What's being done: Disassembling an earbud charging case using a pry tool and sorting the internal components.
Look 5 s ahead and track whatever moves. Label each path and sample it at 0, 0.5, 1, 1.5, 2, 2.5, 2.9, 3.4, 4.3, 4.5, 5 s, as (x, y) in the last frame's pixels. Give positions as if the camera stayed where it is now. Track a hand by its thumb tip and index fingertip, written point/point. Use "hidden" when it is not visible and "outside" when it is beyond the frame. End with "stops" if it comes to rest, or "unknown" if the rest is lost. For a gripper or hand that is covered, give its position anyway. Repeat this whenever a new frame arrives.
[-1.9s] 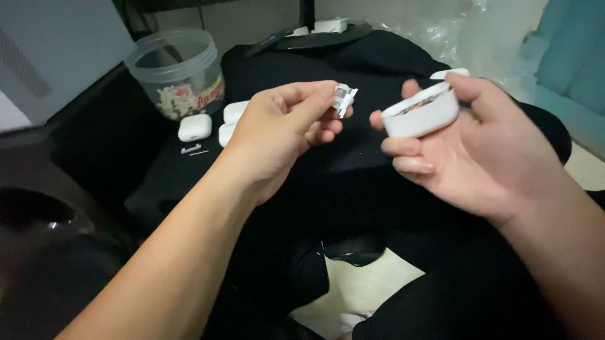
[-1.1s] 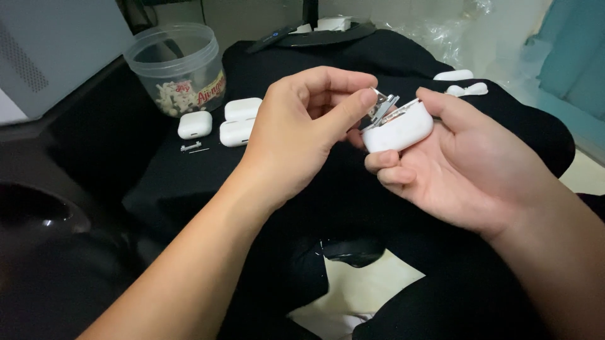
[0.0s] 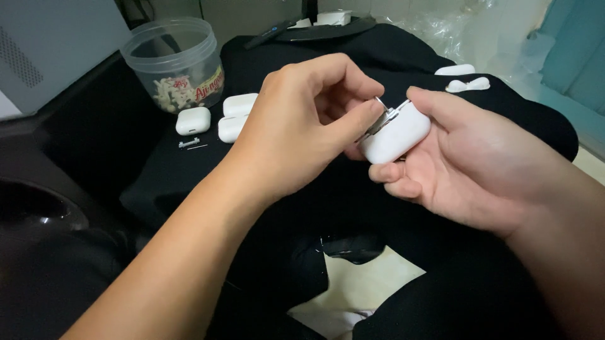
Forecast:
white charging case body: (397, 135) (401, 134) (406, 133) (399, 133) (402, 134) (406, 138) (426, 118) (430, 112) (402, 103) (404, 101) (413, 105)
small metal hinge: (383, 116) (370, 112) (376, 112) (389, 112) (389, 113) (393, 112) (419, 90) (433, 87) (417, 75) (419, 72) (438, 78)
left hand: (374, 113)/(374, 106) (373, 122)/(369, 107) (384, 125)/(380, 106) (372, 110)/(385, 103) (372, 108)/(393, 114) (384, 117)/(395, 105) (419, 151)/(400, 79) (428, 144)/(418, 111) (393, 130)/(393, 104) (397, 131)/(391, 102) (394, 135)/(397, 85)
right hand: (412, 92)/(356, 118) (413, 93)/(368, 127) (414, 94)/(371, 126) (430, 82)/(365, 119) (426, 79)/(384, 112) (431, 83)/(388, 127) (464, 73)/(417, 105) (473, 69)/(432, 74) (402, 122)/(383, 81) (405, 125)/(398, 100) (410, 140)/(403, 101)

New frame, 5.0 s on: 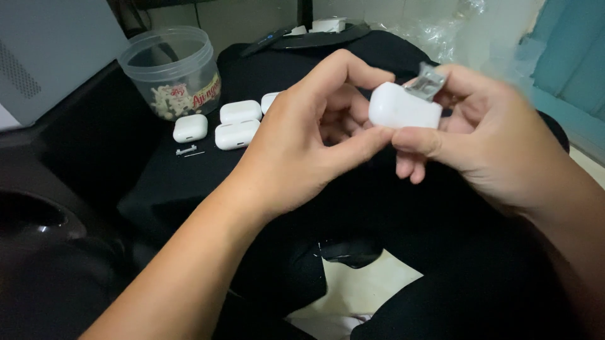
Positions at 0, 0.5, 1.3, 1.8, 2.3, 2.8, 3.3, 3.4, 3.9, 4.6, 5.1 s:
white charging case body: (405, 109) (388, 106) (390, 121) (391, 110) (386, 121) (389, 111) (392, 100) (391, 90) (530, 58) (500, 98) (426, 114)
small metal hinge: (427, 82) (388, 123) (384, 146) (376, 125) (384, 112) (377, 100) (386, 87) (384, 74) (540, 34) (503, 67) (407, 78)
white contoured inner lid liner: (465, 88) (465, 88) (465, 88) (465, 88) (465, 88) (465, 88) (465, 88) (465, 88) (465, 88) (442, 77) (389, 96)
left hand: (386, 138)/(388, 90) (357, 106)/(367, 97) (379, 109)/(383, 111) (369, 100)/(370, 94) (364, 109)/(363, 115) (355, 81)/(374, 113) (362, 78)/(394, 105) (360, 73)/(391, 93) (445, 85)/(457, 68) (399, 94)/(400, 70) (386, 113)/(375, 90)
right hand: (402, 142)/(395, 105) (406, 143)/(399, 60) (393, 118)/(380, 111) (399, 111)/(370, 102) (409, 104)/(355, 103) (400, 110)/(375, 113) (406, 100)/(404, 72) (377, 137)/(401, 58) (549, 51)/(511, 45) (530, 61)/(504, 63) (464, 70)/(406, 76)

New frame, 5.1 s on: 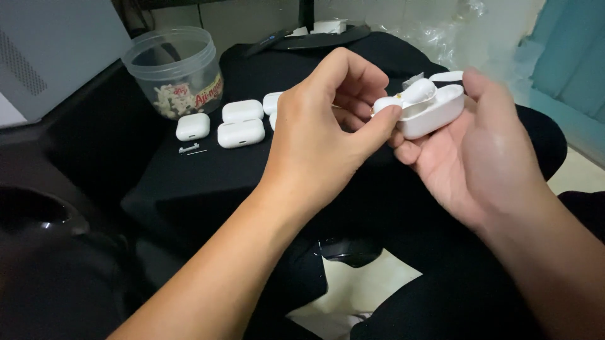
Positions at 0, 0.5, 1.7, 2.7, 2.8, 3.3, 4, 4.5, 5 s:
white charging case body: (431, 116) (431, 104) (424, 117) (429, 127) (440, 121) (498, 109) (433, 124) (391, 139) (393, 124)
small metal hinge: (413, 81) (428, 74) (414, 83) hidden hidden (511, 87) (429, 100) hidden hidden
white contoured inner lid liner: (405, 98) (391, 95) (414, 103) (433, 107) (446, 101) (501, 92) (432, 102) hidden hidden
white outer lid shell: (446, 76) (446, 76) (446, 76) (446, 76) (446, 76) (458, 77) (428, 69) (385, 114) (401, 110)
left hand: (393, 115)/(382, 93) (391, 107)/(383, 98) (412, 126)/(400, 102) (380, 96)/(386, 73) (386, 94)/(397, 80) (437, 80)/(435, 76) (411, 84)/(423, 78) (371, 129)/(381, 114) (394, 139)/(401, 108)
right hand: (469, 73)/(411, 79) (467, 81)/(438, 73) (442, 85)/(390, 83) (442, 96)/(418, 104) (457, 87)/(430, 92) (537, 77)/(497, 77) (472, 86)/(407, 90) (415, 97)/(354, 113) (413, 97)/(370, 110)

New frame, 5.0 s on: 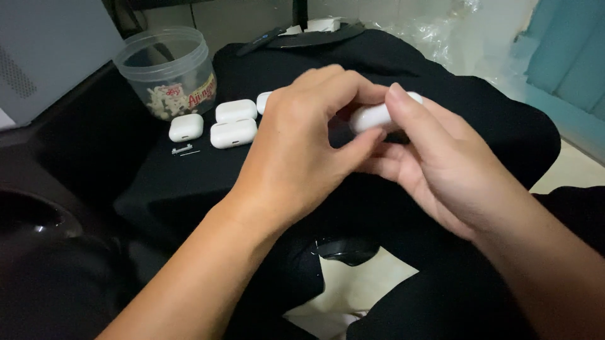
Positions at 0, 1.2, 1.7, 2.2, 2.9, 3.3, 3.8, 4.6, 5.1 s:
white charging case body: (380, 120) (394, 123) (376, 135) (389, 125) (386, 125) (375, 128) (383, 124) (413, 102) (416, 110)
white outer lid shell: (388, 106) (401, 97) (363, 103) (385, 100) (383, 95) (367, 92) (379, 100) (412, 79) (416, 88)
clear plastic Aji-ngon jar: (167, 75) (167, 75) (167, 75) (167, 75) (167, 75) (167, 75) (167, 75) (186, 9) (357, 23)
handful of white earbuds: (170, 100) (170, 100) (170, 100) (170, 100) (170, 100) (170, 100) (170, 100) (206, 44) (360, 54)
left hand: (380, 136)/(386, 104) (376, 116)/(378, 100) (341, 99)/(358, 107) (364, 116)/(356, 90) (359, 109)/(361, 102) (342, 95)/(354, 97) (355, 109)/(362, 103) (180, 30)/(178, 22) (329, 71)/(337, 60)
right hand: (400, 93)/(358, 107) (390, 109)/(376, 118) (382, 122)/(366, 145) (393, 114)/(374, 134) (396, 114)/(377, 130) (386, 118)/(365, 132) (390, 114)/(370, 130) (430, 89)/(398, 101) (439, 91)/(403, 110)

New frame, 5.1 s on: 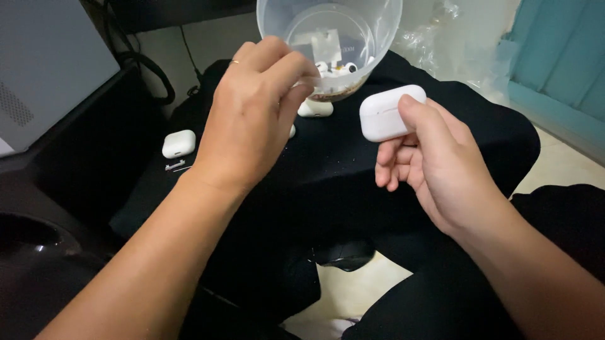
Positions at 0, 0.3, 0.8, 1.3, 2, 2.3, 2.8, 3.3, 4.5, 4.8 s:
white charging case body: (393, 120) (406, 110) (397, 110) (378, 127) (408, 105) (440, 102) (519, 120) (483, 129) (467, 134) (458, 135)
white outer lid shell: (390, 99) (405, 89) (398, 91) (376, 106) (410, 84) (438, 79) (523, 99) (476, 112) (459, 115) (451, 116)
clear plastic Aji-ngon jar: (328, 42) (287, 39) (146, 61) (161, 90) (158, 84) (237, 42) (405, 77) (403, 95) stops
handful of white earbuds: (333, 72) (304, 69) (175, 93) (182, 114) (181, 107) (256, 75) (408, 117) (385, 128) (389, 130) (395, 128)
left hand: (305, 88)/(312, 77) (274, 74)/(275, 56) (143, 91)/(144, 80) (160, 99)/(138, 67) (155, 102)/(155, 91) (244, 72)/(240, 60) (389, 110)/(395, 99) (411, 87)/(413, 75) (426, 95)/(409, 66) (443, 90)/(423, 82)
right hand: (412, 102)/(382, 120) (417, 100)/(395, 105) (402, 107)/(392, 105) (385, 116)/(370, 124) (422, 95)/(395, 92) (464, 81)/(430, 78) (572, 69)/(540, 79) (522, 82)/(486, 93) (501, 92)/(465, 99) (490, 92)/(452, 100)

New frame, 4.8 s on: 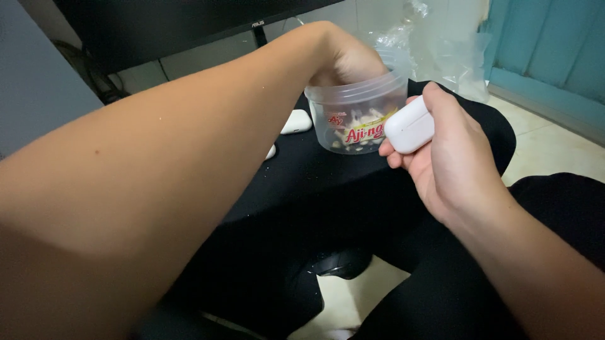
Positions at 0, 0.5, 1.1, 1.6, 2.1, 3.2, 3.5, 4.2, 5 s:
white charging case body: (415, 131) (416, 130) (421, 129) (350, 165) (350, 157) (378, 135) (380, 127) (344, 150) (345, 151)
white outer lid shell: (406, 114) (406, 114) (410, 113) (338, 152) (340, 140) (367, 118) (370, 111) (345, 135) (345, 136)
handful of white earbuds: (362, 130) (358, 106) (277, 127) (269, 173) stops
white earbud with black vent: hidden hidden hidden (288, 152) (288, 152) (288, 152) (288, 152) (267, 141) hidden
left hand: (397, 90)/(385, 83) (394, 85)/(378, 104) (282, 86)/(283, 116) (244, 119)/(244, 122) (240, 152)/(248, 140) (265, 157)/(278, 144) (281, 160)/(289, 151) (266, 148)/(270, 141) (292, 155)/(300, 151)
right hand: (435, 88)/(406, 98) (437, 89)/(406, 99) (445, 83)/(416, 91) (363, 122)/(340, 136) (361, 135)/(341, 132) (367, 123)/(365, 108) (362, 128)/(369, 104) (349, 152)/(349, 130) (353, 156)/(351, 131)

